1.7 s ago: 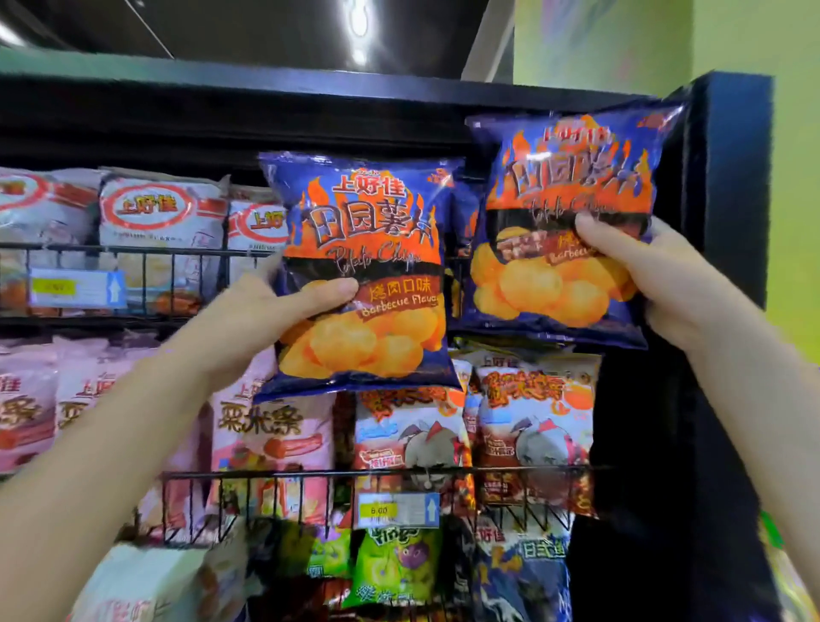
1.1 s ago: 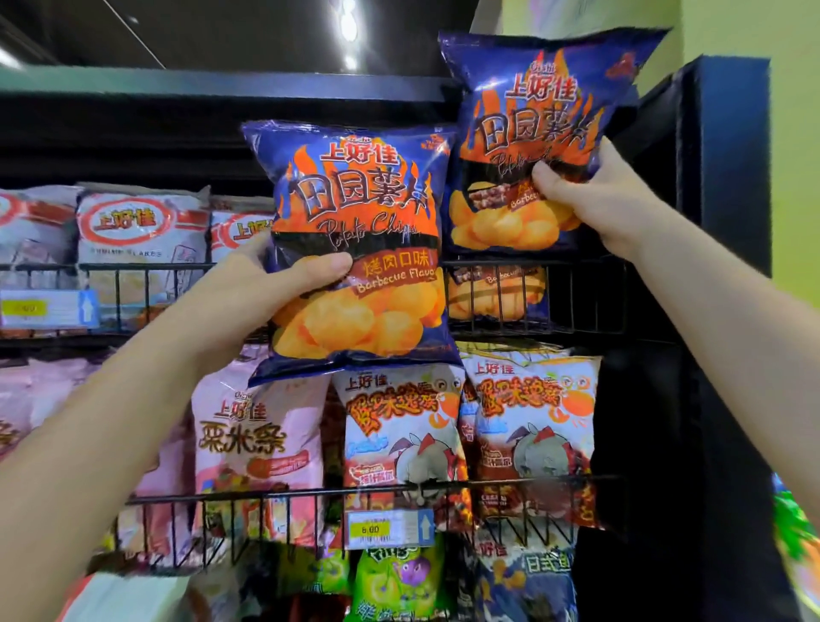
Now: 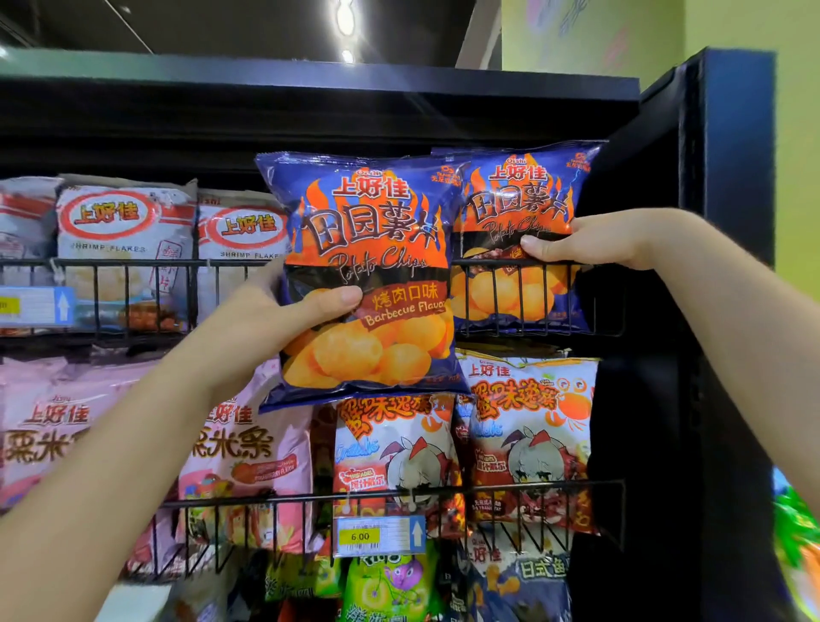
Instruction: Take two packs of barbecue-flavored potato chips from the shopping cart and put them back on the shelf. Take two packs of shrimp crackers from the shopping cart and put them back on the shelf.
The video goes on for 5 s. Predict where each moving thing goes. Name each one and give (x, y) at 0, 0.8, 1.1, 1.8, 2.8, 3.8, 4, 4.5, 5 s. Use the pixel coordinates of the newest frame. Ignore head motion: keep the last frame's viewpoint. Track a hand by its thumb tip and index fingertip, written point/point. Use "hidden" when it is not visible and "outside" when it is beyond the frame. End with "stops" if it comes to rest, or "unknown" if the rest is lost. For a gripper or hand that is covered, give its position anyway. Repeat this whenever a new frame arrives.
blue barbecue potato chip bag: (516, 235) (515, 214) (515, 214) (515, 214) (515, 214) (515, 214) (515, 214) hidden hidden
blue barbecue potato chip bag: (365, 276) (375, 234) (367, 115) (368, 191) (367, 231) (412, 308) hidden hidden hidden
left hand: (362, 300)/(347, 262) (367, 245)/(332, 206) (323, 138)/(303, 98) (333, 202)/(293, 130) (339, 242)/(309, 184) outside/(681, 492) outside unknown
right hand: (511, 245)/(522, 259) (436, 215)/(442, 207) (407, 130)/(450, 93) (392, 202)/(433, 152) (389, 239)/(424, 236) outside/(808, 558) outside unknown

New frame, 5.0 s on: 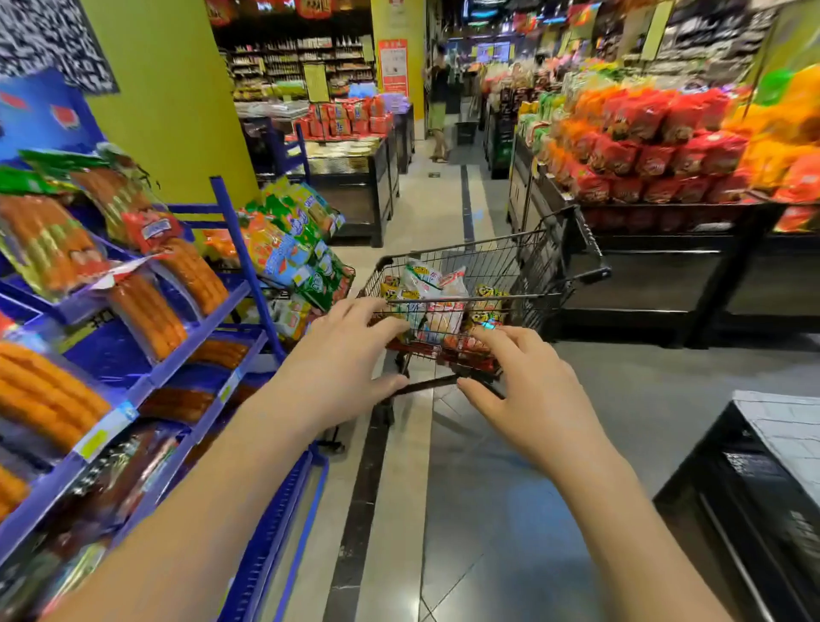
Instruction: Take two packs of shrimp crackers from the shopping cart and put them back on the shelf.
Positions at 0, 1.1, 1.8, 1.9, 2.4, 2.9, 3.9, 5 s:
white Oishi shrimp flakes bag: (450, 285) (450, 285) (450, 285) (450, 285) (450, 285) (450, 285) (468, 274) (506, 274)
white Oishi shrimp flakes bag: (443, 317) (443, 317) (443, 317) (443, 317) (443, 317) (443, 317) (447, 317) (466, 336)
left hand: (412, 372)/(411, 312) (416, 261)/(417, 242) (417, 254)/(417, 244) (417, 254)/(418, 245) (429, 259)/(433, 253) (443, 265)/(446, 258) (445, 293)/(440, 295) (461, 314)/(454, 303)
right hand: (460, 375)/(474, 324) (441, 262)/(447, 247) (439, 252)/(443, 243) (438, 253)/(442, 246) (445, 257)/(450, 251) (455, 277)/(469, 277) (468, 281)/(479, 284) (500, 284)/(513, 287)

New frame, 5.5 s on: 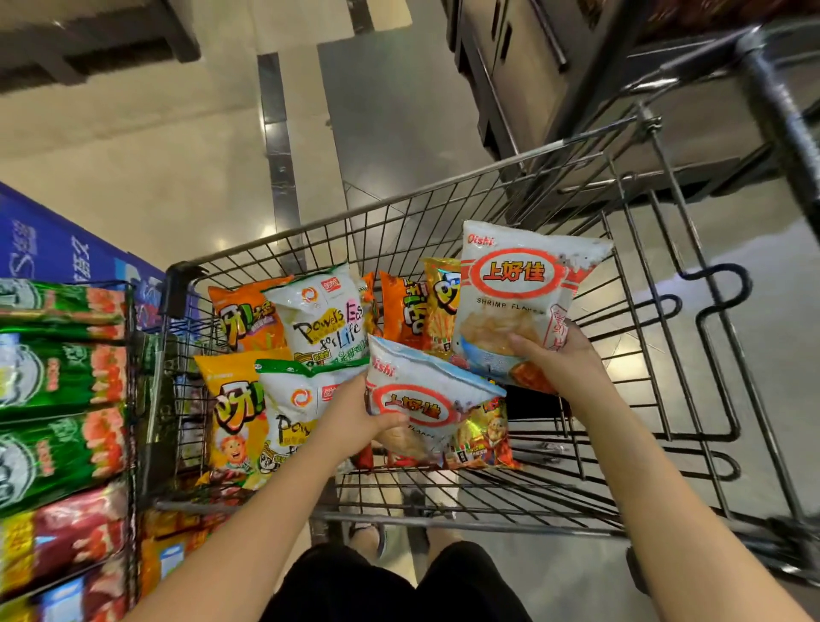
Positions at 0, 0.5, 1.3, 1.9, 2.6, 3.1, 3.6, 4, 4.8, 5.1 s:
white Oishi shrimp flakes bag: (516, 304) (521, 286) (294, 282) (156, 433) hidden hidden hidden hidden hidden hidden
white Oishi shrimp flakes bag: (423, 404) (343, 327) (148, 336) (51, 597) outside hidden hidden hidden hidden hidden
left hand: (406, 421)/(399, 385) (334, 327)/(308, 300) (23, 312)/(14, 305) outside unknown
right hand: (506, 337)/(530, 319) (519, 331)/(529, 303) (315, 306)/(333, 274) (174, 435)/(178, 403) unknown

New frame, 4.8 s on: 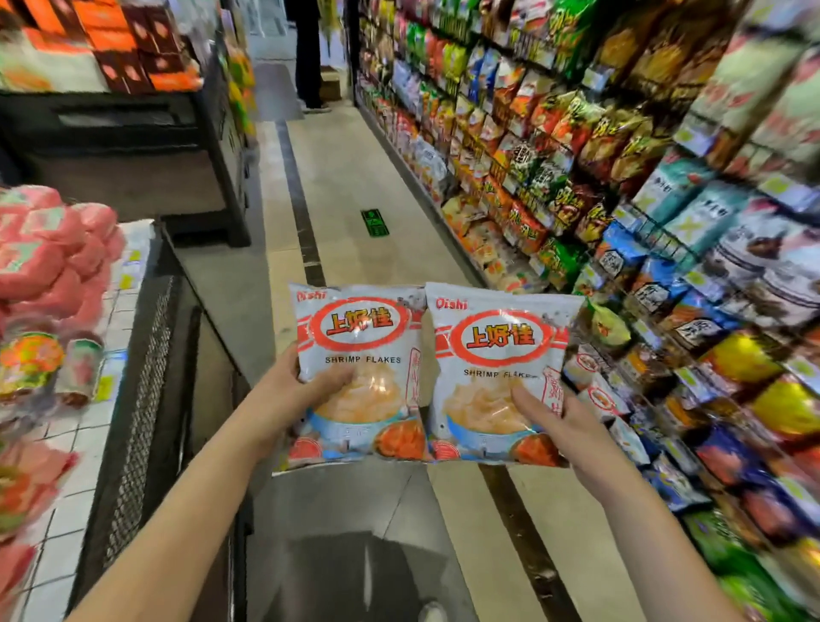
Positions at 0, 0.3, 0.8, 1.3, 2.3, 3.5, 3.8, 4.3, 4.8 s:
white Oishi shrimp flakes bag: (497, 375) (562, 328) (811, 332) outside outside hidden outside outside outside
white Oishi shrimp flakes bag: (357, 375) (440, 306) (673, 259) (813, 227) outside outside outside outside outside
left hand: (354, 370)/(348, 346) (443, 298)/(433, 276) (686, 250)/(670, 235) (810, 222)/(815, 196) outside outside outside outside outside
right hand: (518, 392)/(512, 377) (577, 332)/(576, 326) outside outside outside unknown

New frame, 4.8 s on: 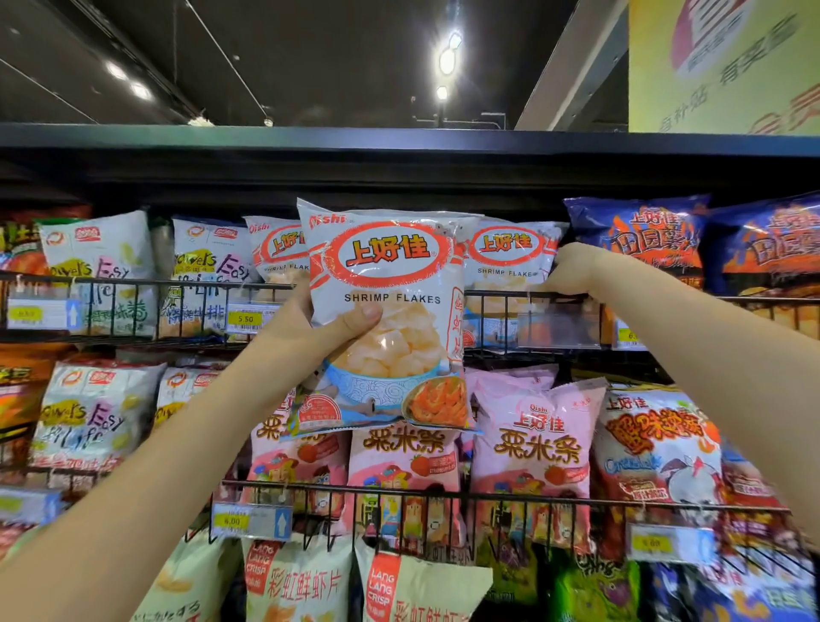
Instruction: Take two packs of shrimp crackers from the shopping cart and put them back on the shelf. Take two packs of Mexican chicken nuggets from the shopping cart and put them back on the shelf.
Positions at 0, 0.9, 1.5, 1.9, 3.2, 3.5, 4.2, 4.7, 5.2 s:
white Oishi shrimp flakes bag: (509, 280) (510, 281) (493, 286) (493, 286) (493, 286) (493, 286) hidden hidden hidden
white Oishi shrimp flakes bag: (386, 318) (382, 313) (409, 195) (393, 180) (397, 267) (397, 267) hidden hidden hidden
left hand: (375, 306)/(355, 280) (379, 299)/(353, 271) (386, 185)/(352, 170) (372, 198)/(351, 159) (387, 299)/(374, 231) (442, 436)/(450, 372) outside unknown
right hand: (527, 281)/(535, 272) (553, 272)/(556, 258) (443, 193)/(466, 170) (423, 194)/(447, 156) (441, 286)/(462, 244) (515, 431)/(523, 350) unknown

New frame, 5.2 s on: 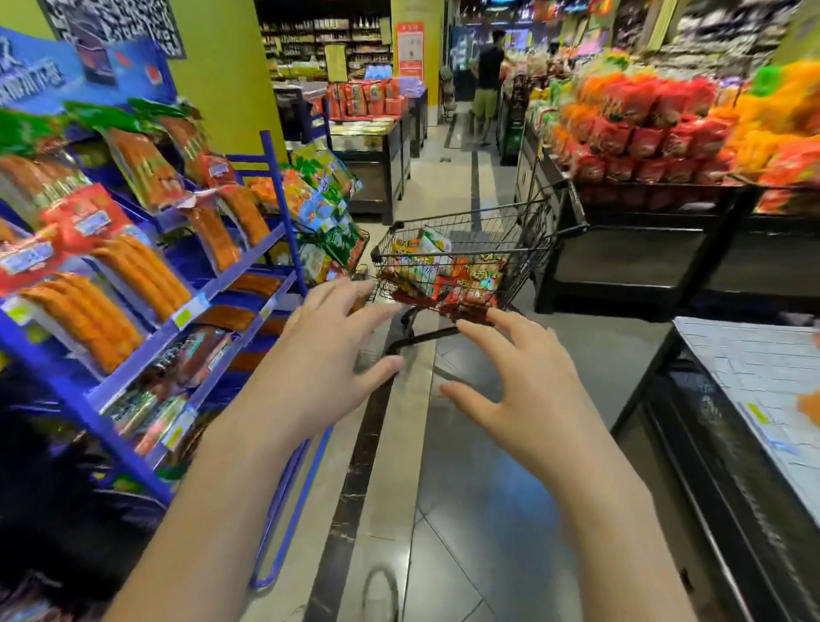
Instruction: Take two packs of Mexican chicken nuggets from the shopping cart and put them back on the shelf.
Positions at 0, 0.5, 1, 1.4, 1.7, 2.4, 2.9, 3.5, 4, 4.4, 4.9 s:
white and green Mexican chicken snack bag: hidden (428, 278) (428, 278) (428, 278) (428, 278) (428, 278) (429, 277) (412, 262) (403, 256) (400, 250) (401, 229)
white and green Mexican chicken snack bag: (429, 246) (429, 246) (429, 246) (429, 246) (429, 246) (429, 246) (429, 246) (429, 246) (434, 248) (434, 242) (442, 214)
left hand: (406, 355)/(403, 295) (416, 241)/(419, 215) (433, 221)/(433, 207) (445, 207)/(445, 196) (435, 212)/(435, 203) (425, 225)/(422, 213) (429, 265)/(412, 256) (418, 246)/(411, 248) (409, 238)/(404, 242) (406, 229)/(400, 238) (406, 208)/(399, 215)
right hand: (440, 381)/(457, 314) (439, 250)/(449, 223) (452, 220)/(460, 201) (463, 205)/(467, 191) (450, 204)/(455, 196) (435, 219)/(439, 212) (439, 231)/(441, 229) (450, 232)/(455, 233) (438, 251)/(447, 255) (436, 242)/(442, 255) (441, 216)/(445, 226)

